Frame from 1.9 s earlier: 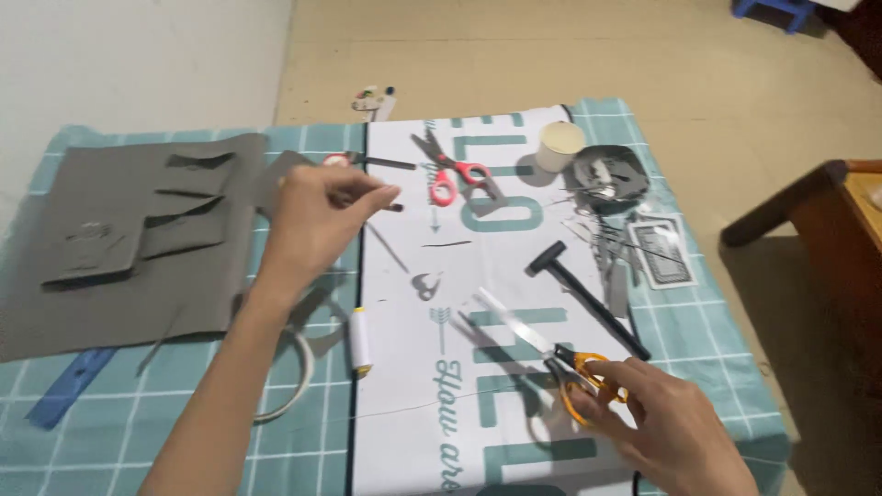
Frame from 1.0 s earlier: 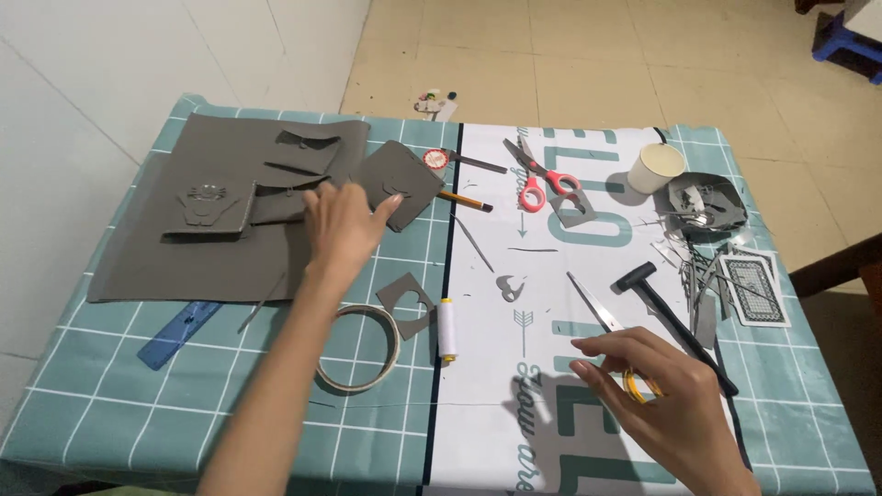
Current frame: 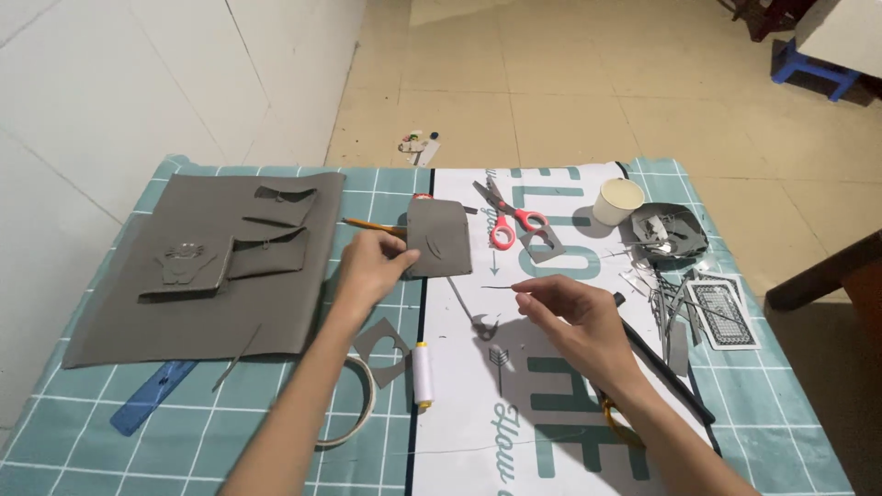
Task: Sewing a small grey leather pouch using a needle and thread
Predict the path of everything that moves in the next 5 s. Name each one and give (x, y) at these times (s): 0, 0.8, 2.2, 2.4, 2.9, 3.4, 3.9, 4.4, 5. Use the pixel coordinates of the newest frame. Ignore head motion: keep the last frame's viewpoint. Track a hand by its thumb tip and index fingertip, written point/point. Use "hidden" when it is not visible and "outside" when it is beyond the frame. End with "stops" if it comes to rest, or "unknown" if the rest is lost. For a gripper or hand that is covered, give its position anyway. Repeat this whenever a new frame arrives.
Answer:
small grey leather pouch: (438, 238) (524, 289) (491, 281) (398, 227) (296, 203) (324, 220) (323, 221) (367, 227) (460, 262)
sewing needle with white thread: (293, 459) (293, 459) (293, 459) (293, 459) (293, 459) hidden hidden hidden (474, 276)
left hand: (419, 257)/(406, 250) (501, 314)/(497, 289) (485, 282)/(478, 278) (377, 227)/(381, 214) (276, 203)/(286, 186) (322, 212)/(335, 202) (321, 210)/(334, 201) (363, 222)/(372, 217) (453, 267)/(448, 268)
right hand: (515, 306)/(512, 285) (532, 298)/(522, 280) (525, 291)/(529, 261) (545, 271)/(548, 256) (383, 451)/(378, 434) (336, 447)/(321, 451) (314, 463)/(318, 459) (472, 387)/(471, 386) (480, 290)/(487, 283)

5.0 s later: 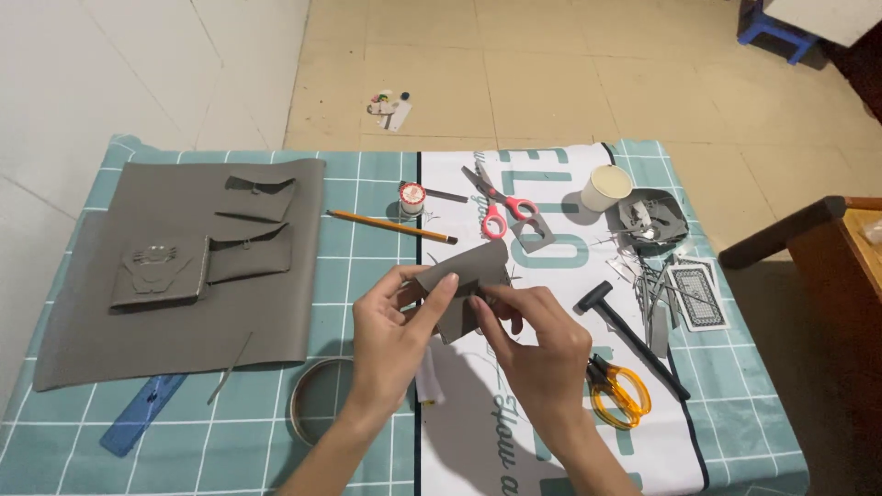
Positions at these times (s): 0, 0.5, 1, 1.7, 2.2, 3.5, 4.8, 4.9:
small grey leather pouch: (466, 287) (478, 307) (484, 311) (467, 287) (466, 302) (462, 303) (487, 281) (494, 280)
sewing needle with white thread: (475, 292) (487, 311) (517, 337) (509, 303) hidden (475, 277) hidden hidden
left hand: (452, 279)/(445, 277) (469, 292)/(468, 288) (469, 295)/(466, 288) (456, 279)/(443, 242) (445, 275)/(444, 272) (451, 278)/(444, 272) (455, 294)/(431, 292) (467, 297)/(447, 322)
right hand: (478, 300)/(486, 293) (499, 317)/(497, 312) (522, 340)/(524, 321) (513, 305)/(517, 308) (604, 299)/(605, 298) (486, 286)/(482, 288) (494, 287)/(492, 293) (501, 286)/(503, 291)

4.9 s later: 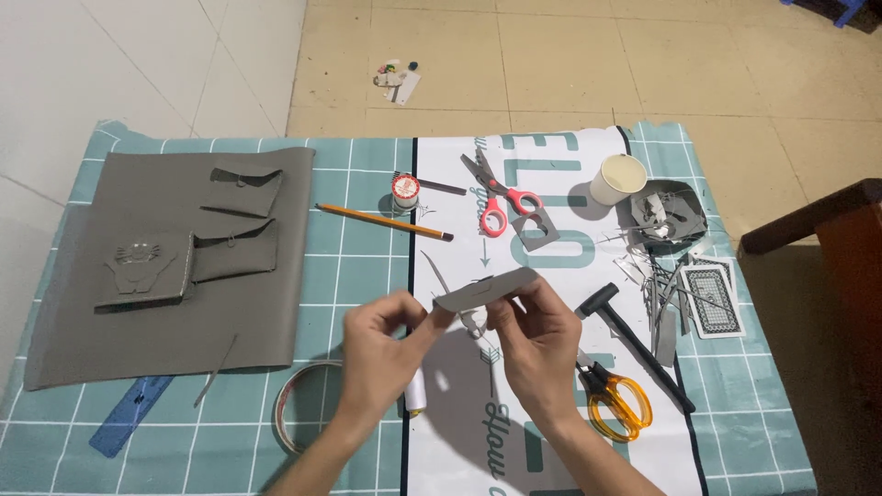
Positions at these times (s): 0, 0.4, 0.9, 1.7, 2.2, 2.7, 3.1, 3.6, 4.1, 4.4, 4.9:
small grey leather pouch: (485, 291) (469, 288) (451, 264) (450, 290) (459, 293) (449, 283) (438, 274) (446, 292) (445, 321) (456, 334) (456, 333)
sewing needle with white thread: hidden hidden hidden (464, 288) hidden hidden hidden (490, 324) (464, 317) stops
left hand: (455, 309)/(434, 335) (455, 313)/(464, 289) (449, 312)/(452, 293) (467, 311)/(464, 293) (458, 307)/(457, 297) (442, 296)/(438, 288) (441, 295)/(413, 282) (449, 310)/(444, 280) (437, 300)/(437, 295) (450, 311)/(445, 297) (449, 312)/(445, 302)
right hand: (493, 297)/(495, 302) (487, 309)/(485, 305) (476, 308)/(477, 317) (471, 301)/(465, 299) (686, 269)/(693, 260) outside (688, 380)/(726, 288) (493, 338)/(492, 338) (470, 328)/(467, 323) (481, 327)/(476, 320) (477, 329)/(471, 317)

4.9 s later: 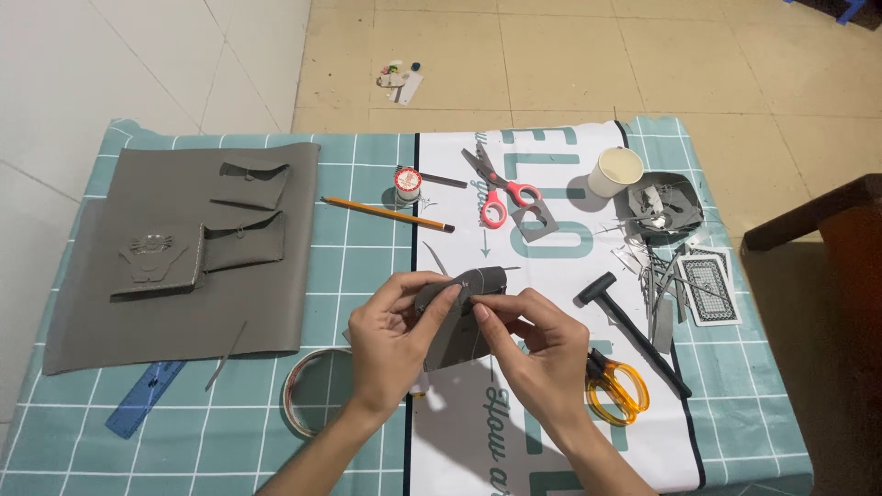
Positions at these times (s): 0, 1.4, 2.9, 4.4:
small grey leather pouch: (459, 314) (497, 332) (480, 341) (475, 340)
sewing needle with white thread: (470, 299) (492, 321) (770, 166) hidden
left hand: (452, 294)/(448, 284) (454, 346)/(482, 337) (477, 313)/(484, 295) (476, 309)/(481, 303)
right hand: (479, 310)/(473, 299) (508, 321)/(499, 315) (779, 163)/(767, 162) (653, 189)/(655, 195)

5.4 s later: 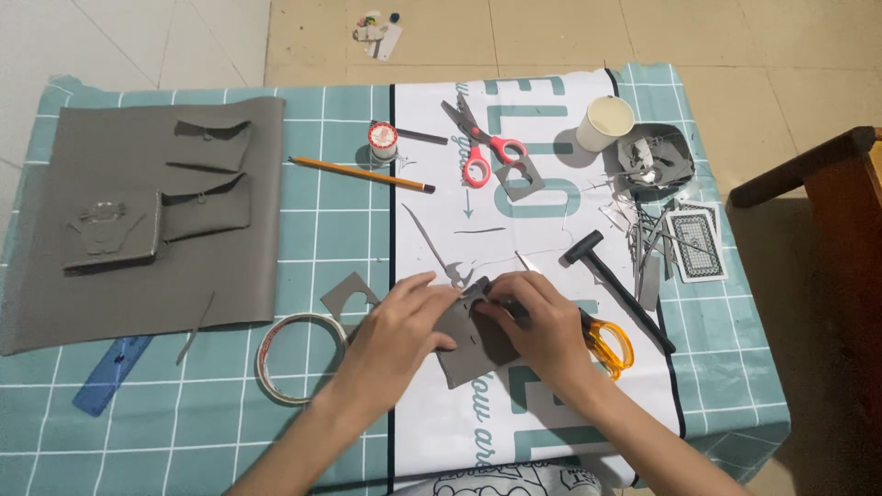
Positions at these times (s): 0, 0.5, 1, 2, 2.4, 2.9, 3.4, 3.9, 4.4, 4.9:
sewing needle with white thread: (477, 299) (475, 320) (477, 336) (475, 344) (485, 330) (477, 322) stops
left hand: (449, 337)/(458, 295) (428, 366)/(463, 322) (470, 366)/(463, 326) (471, 365)/(466, 340) stops
right hand: (486, 301)/(492, 295) (491, 323)/(490, 315) (507, 347)/(487, 336) (518, 356)/(483, 350) (496, 335)/(502, 326) (498, 317)/(484, 316) (491, 303)/(483, 311) stops

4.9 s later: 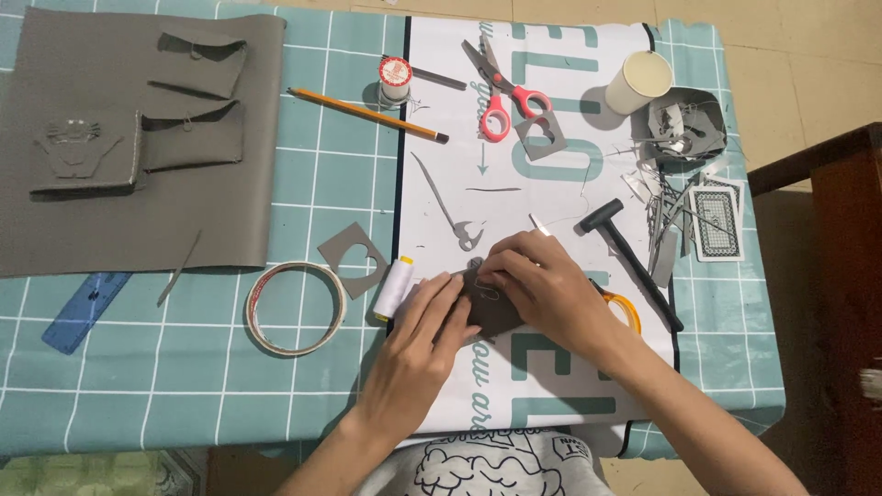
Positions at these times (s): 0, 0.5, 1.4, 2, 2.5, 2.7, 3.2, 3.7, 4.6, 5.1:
small grey leather pouch: (489, 306) (488, 306) (489, 297) (485, 293) (483, 290) (485, 290) (477, 291) (485, 285) (491, 305) (488, 308)
left hand: (474, 326)/(467, 298) (474, 329)/(468, 300) (465, 328)/(468, 294) (472, 331)/(468, 295) (474, 329)/(467, 294) (471, 328)/(468, 294) (463, 323)/(464, 300) (468, 328)/(467, 293) (468, 304)/(458, 314) (455, 306)/(459, 305)
right hand: (495, 269)/(485, 270) (486, 265)/(478, 268) (500, 278)/(503, 274) (493, 297)/(491, 295) (492, 301)/(493, 300) (493, 303)/(494, 302) (496, 311)/(491, 310) (508, 320)/(473, 311) (490, 267)/(492, 264) (487, 259)/(483, 261)

